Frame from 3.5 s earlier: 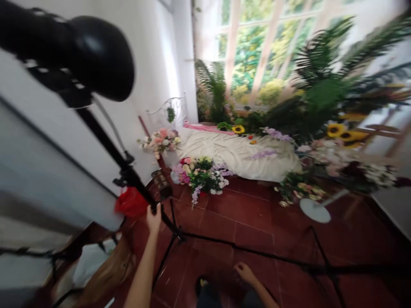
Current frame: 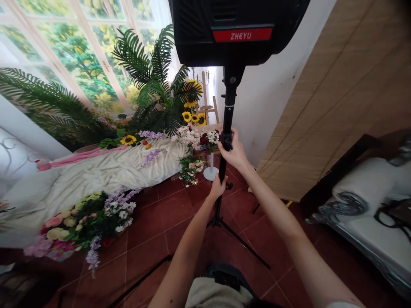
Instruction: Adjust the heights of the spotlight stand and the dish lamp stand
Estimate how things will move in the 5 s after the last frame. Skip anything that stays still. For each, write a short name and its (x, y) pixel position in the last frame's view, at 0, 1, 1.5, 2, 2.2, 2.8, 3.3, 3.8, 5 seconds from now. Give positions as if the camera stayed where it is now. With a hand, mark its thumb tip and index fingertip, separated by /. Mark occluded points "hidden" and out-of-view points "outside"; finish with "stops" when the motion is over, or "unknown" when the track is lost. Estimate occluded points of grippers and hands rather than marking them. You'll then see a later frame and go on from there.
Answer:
black ZHEYU spotlight on stand: (226, 139) (223, 159) (222, 167) (222, 169) (222, 170) (222, 169) (222, 169) (222, 169) (223, 173)
right hand: (219, 144)/(228, 128) (218, 160)/(224, 148) (218, 171)/(224, 159) (221, 180)/(230, 164) (231, 188)/(232, 180) (232, 183)/(233, 181) (227, 188)/(230, 185) (229, 184)/(231, 192) (230, 187)/(235, 192)

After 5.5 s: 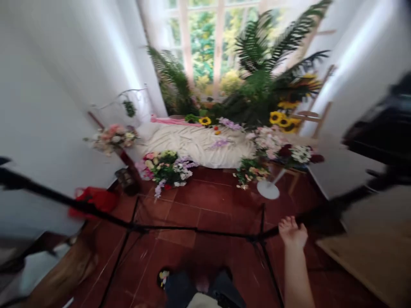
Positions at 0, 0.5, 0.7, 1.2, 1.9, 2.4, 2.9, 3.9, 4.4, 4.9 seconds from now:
black dish lamp on stand: (9, 179) (9, 179) (9, 179) (11, 186) (18, 184) (23, 185) (28, 185) (17, 186) (18, 187) outside
right hand: (298, 220)/(292, 219) (148, 217)/(150, 219) (119, 224)/(122, 227) (85, 210)/(85, 206) (77, 208)/(72, 204) (79, 204)/(74, 203) (80, 203)/(78, 204) (92, 213)/(86, 213) (91, 215)/(82, 209) outside/(10, 181)

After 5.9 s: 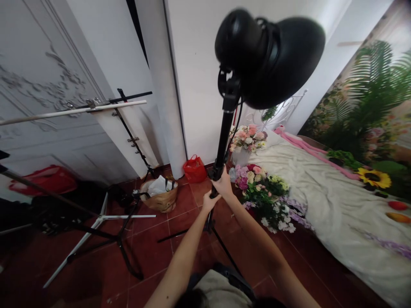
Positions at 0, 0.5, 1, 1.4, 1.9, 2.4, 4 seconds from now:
black dish lamp on stand: (218, 171) (213, 188) stops
right hand: (212, 177)/(218, 164) (212, 193)/(216, 183) (214, 201)/(218, 189) (224, 192)/(222, 190) stops

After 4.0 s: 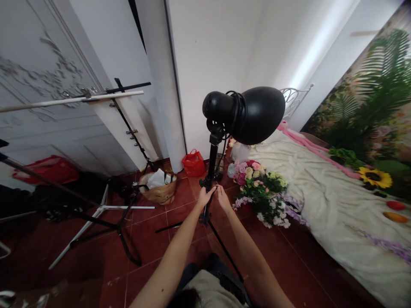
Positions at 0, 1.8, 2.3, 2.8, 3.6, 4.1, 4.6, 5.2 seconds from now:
black dish lamp on stand: (209, 183) (209, 181) (212, 173) hidden hidden hidden hidden hidden
left hand: (215, 188)/(214, 189) (214, 192)/(208, 187) (235, 229)/(226, 219) unknown

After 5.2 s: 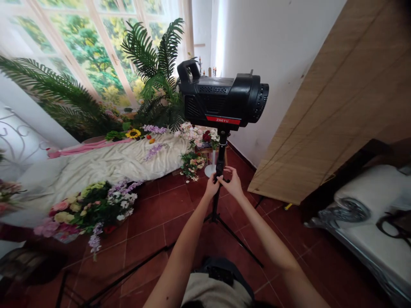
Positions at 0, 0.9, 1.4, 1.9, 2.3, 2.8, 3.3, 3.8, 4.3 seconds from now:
black ZHEYU spotlight on stand: (220, 166) (222, 146) (224, 133) stops
left hand: (222, 178)/(221, 174) (223, 175)/(220, 173) (226, 170)/(224, 175) stops
right hand: (220, 178)/(227, 168) (214, 145)/(217, 145) (214, 134)/(219, 129) (213, 137)/(218, 132) (223, 160)/(227, 151) (227, 183)/(230, 178) (227, 179)/(227, 183) (228, 179)/(226, 184) (227, 180)/(232, 186)

